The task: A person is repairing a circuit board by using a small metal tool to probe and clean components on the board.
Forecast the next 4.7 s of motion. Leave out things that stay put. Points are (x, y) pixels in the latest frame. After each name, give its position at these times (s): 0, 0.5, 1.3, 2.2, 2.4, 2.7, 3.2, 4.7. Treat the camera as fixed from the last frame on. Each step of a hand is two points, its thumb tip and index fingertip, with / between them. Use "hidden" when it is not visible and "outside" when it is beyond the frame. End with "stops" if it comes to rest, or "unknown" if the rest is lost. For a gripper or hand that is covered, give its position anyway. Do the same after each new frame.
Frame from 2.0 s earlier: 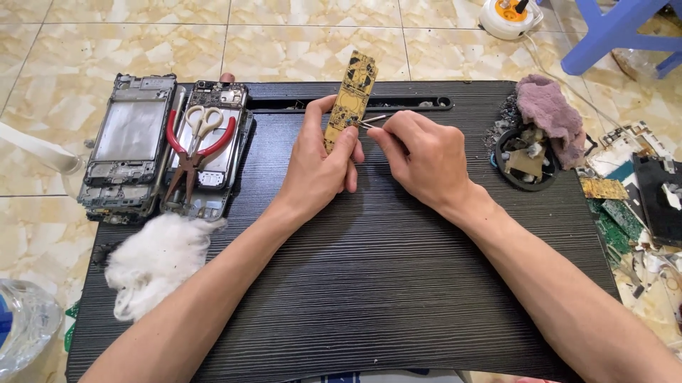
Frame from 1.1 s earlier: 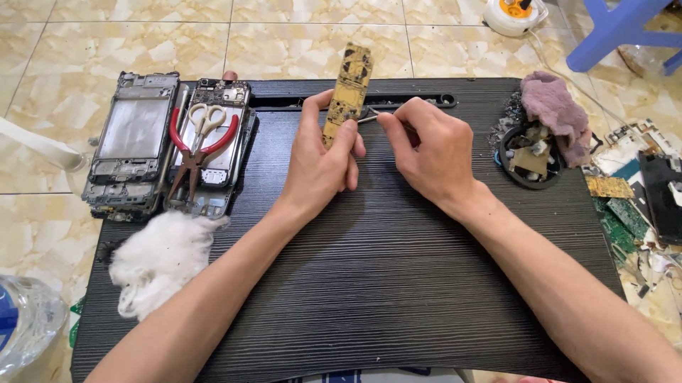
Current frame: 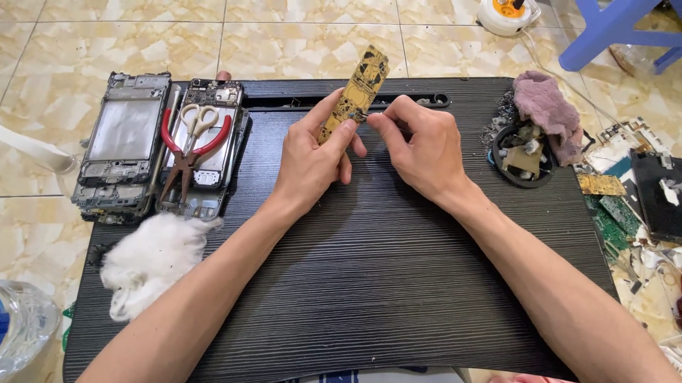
left hand: (346, 124)/(347, 90) (346, 123)/(348, 89) (346, 125)/(353, 113) stops

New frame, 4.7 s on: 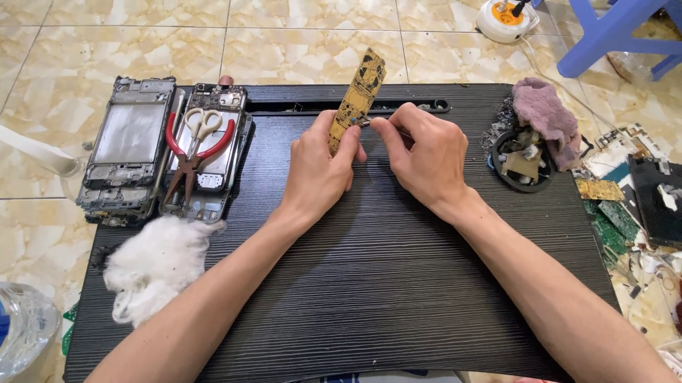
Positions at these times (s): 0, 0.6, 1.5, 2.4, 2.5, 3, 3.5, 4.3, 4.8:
right hand: (375, 118)/(393, 136) (372, 123)/(390, 138) (376, 116)/(392, 137) (375, 121)/(391, 139) (376, 118)/(395, 137) (372, 121)/(390, 140) (376, 119)/(393, 139) (377, 118)/(394, 139) (396, 101)/(411, 125)

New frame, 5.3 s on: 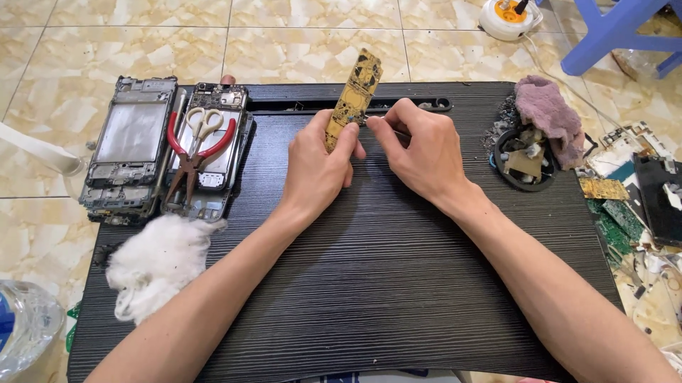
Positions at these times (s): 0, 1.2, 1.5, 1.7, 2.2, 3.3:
left hand: (348, 129)/(353, 119) (352, 132)/(359, 125) (353, 132)/(360, 126) (350, 132)/(358, 123) (358, 135)/(364, 129) (354, 134)/(362, 130)

